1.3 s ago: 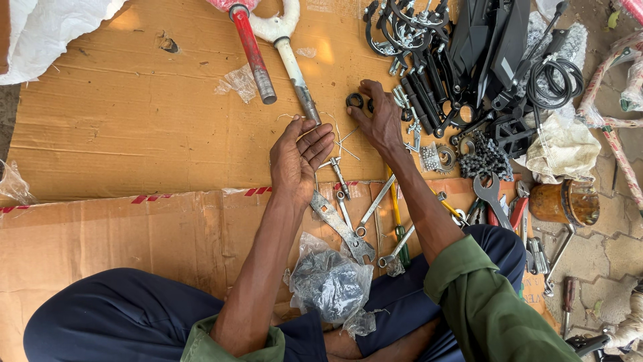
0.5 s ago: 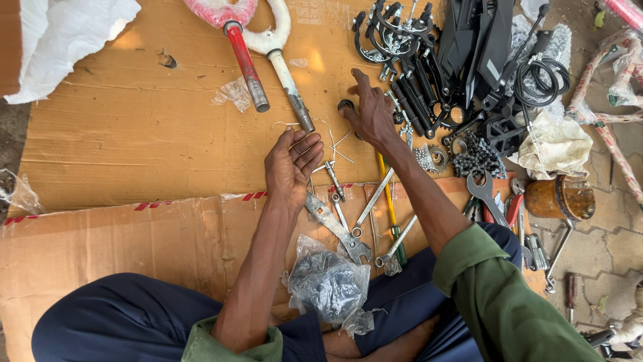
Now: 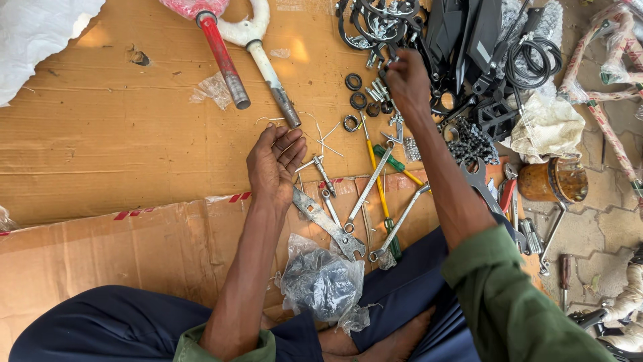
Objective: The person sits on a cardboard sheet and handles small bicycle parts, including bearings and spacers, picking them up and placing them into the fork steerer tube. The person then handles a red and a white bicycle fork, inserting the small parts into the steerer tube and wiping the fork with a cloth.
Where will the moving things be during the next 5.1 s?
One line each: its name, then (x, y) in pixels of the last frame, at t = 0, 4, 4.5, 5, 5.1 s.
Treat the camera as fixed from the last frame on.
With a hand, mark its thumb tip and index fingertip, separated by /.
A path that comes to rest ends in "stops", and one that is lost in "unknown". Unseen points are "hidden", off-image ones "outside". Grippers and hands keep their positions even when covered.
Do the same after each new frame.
red bicycle fork in bubble wrap: (204, 16) (403, 114) (435, 149) (401, 106) (393, 101)

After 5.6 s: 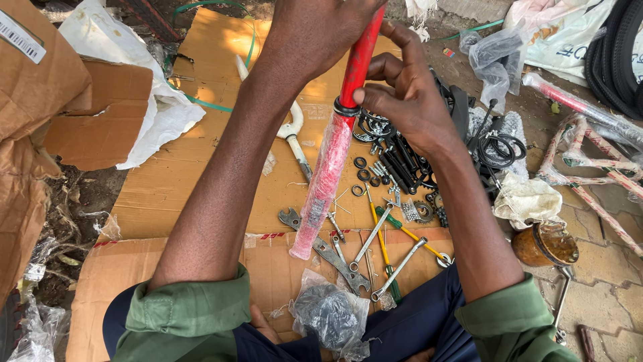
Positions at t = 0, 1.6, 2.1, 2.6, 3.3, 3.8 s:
red bicycle fork in bubble wrap: (343, 123) (359, 131) (345, 111) (338, 107) (290, 84) (294, 89)
black headset bearing ring: (347, 107) (365, 116) (348, 95) (340, 90) (288, 64) (292, 69)
left hand: outside/(363, 3) (399, 36)/(406, 16) (354, 1)/(341, 18) (345, 10)/(329, 26) (369, 75)/(359, 82) (353, 83)/(346, 89)
right hand: (354, 98)/(380, 27) (393, 52)/(338, 66) (424, 60)/(367, 62) (390, 116)/(390, 78) (516, 227)/(571, 212) (566, 262)/(590, 233)

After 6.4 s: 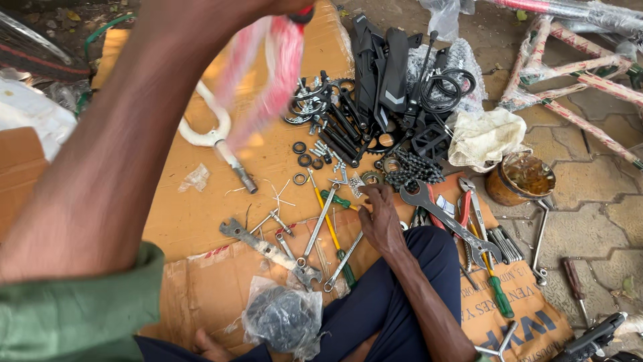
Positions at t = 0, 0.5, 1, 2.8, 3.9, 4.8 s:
red bicycle fork in bubble wrap: hidden (346, 9) (349, 64) (257, 114) stops
white bicycle fork: (211, 138) (211, 138) (211, 138) (208, 137) (231, 138) (230, 138)
right hand: (362, 208)/(361, 190) (359, 212)/(357, 198) (354, 217)/(350, 201) (349, 224)/(350, 203) (260, 158)/(229, 95) (285, 142)/(221, 121)

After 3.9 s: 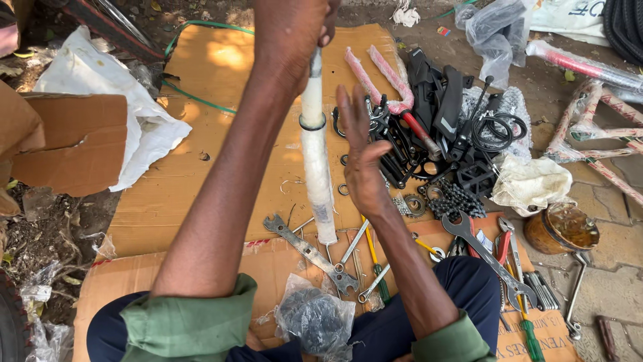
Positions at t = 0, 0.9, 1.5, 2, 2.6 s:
left hand: outside/(320, 8) outside/(335, 14) outside/(344, 6) stops
right hand: (377, 146)/(343, 94) (366, 145)/(326, 116) (373, 139)/(336, 89) (352, 149)/(356, 82) (373, 162)/(354, 104)

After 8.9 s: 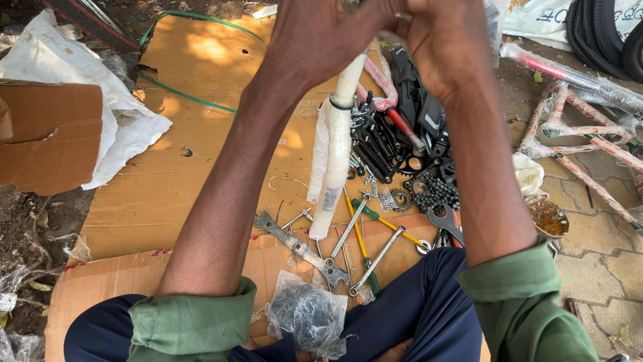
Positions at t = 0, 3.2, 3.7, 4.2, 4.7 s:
white bicycle fork: (340, 117) hidden (336, 255) (345, 198) (388, 71)
clear plastic bag of dark parts: (305, 314) (305, 314) (305, 314) (305, 314) (315, 290)
black headset bearing ring: hidden hidden (349, 270) (358, 210) (396, 75)
left hand: (391, 12)/(370, 0) (256, 202)/(256, 199) (250, 205)/(254, 208) (255, 200)/(258, 200) (329, 275)/(330, 259)

